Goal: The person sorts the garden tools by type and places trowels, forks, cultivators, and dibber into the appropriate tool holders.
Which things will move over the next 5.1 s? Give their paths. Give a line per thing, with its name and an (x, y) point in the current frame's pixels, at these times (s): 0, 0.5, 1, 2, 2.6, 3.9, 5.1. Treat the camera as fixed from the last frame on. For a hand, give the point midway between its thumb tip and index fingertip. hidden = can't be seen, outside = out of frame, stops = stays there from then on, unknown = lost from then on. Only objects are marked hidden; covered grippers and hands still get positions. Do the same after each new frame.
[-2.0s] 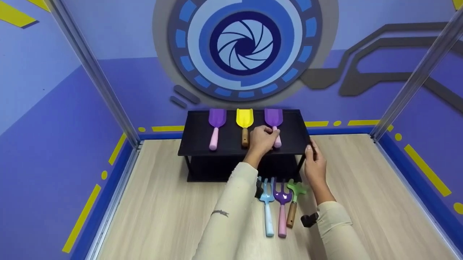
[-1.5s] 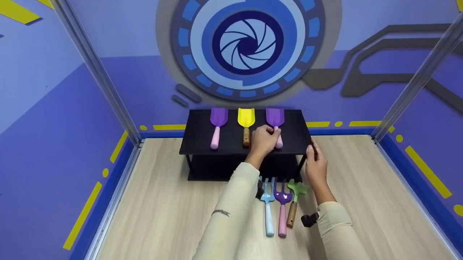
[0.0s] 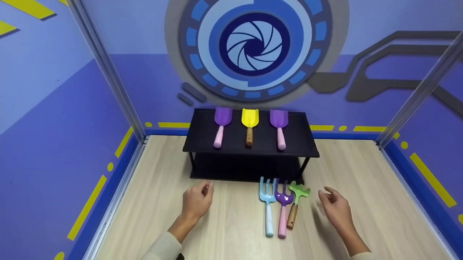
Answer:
green hand rake with wooden handle: (295, 204) (295, 204) (295, 204) (295, 205) (295, 203) (297, 200) (287, 172)
left hand: (215, 189) (189, 167) (189, 141) (196, 144) stops
right hand: (324, 191) (318, 202) (306, 209) (297, 214) (299, 212) (302, 209) (289, 177)

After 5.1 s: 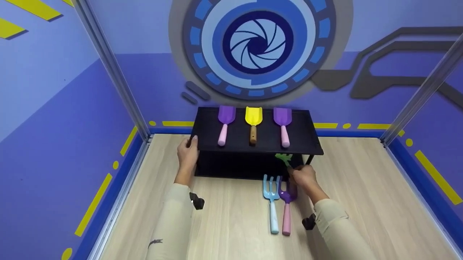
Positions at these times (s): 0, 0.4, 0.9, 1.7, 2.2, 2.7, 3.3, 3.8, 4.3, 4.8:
green hand rake with wooden handle: (291, 170) (289, 168) (284, 162) (282, 158) stops
right hand: (292, 175) (291, 171) (286, 170) (285, 172) (285, 172) (287, 171) (301, 178) (305, 193) (297, 205) (291, 218)

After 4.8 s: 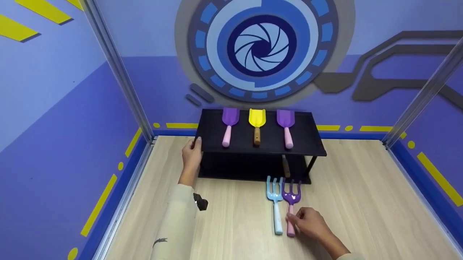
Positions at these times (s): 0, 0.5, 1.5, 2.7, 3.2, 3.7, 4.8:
purple garden fork with pink handle: (292, 206) (293, 206) (295, 207) (282, 188) (271, 174) (266, 167) (262, 160)
right hand: (294, 220) (295, 221) (297, 219) (284, 199) (274, 184) (269, 175) (264, 170)

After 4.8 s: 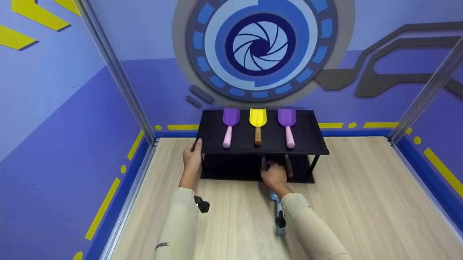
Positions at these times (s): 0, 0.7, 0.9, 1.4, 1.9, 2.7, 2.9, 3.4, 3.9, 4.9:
light blue garden fork: (278, 204) (278, 204) (278, 204) (278, 204) (278, 204) (278, 204) (278, 204) (279, 205) (278, 205) (268, 201)
right hand: (266, 170) (268, 175) (267, 175) (267, 173) (266, 172) (287, 185) (290, 197) (282, 225) (281, 225) (274, 219)

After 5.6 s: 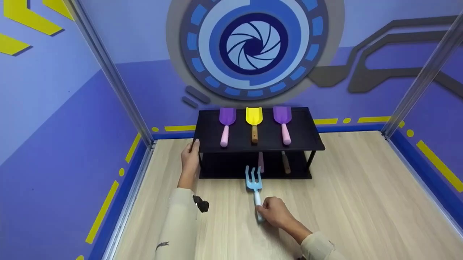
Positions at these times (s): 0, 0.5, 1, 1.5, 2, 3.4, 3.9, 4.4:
light blue garden fork: (257, 194) (247, 191) (240, 185) (235, 179) (232, 173) (230, 159) stops
right hand: (262, 211) (253, 206) (246, 199) (238, 190) (236, 186) (233, 180) stops

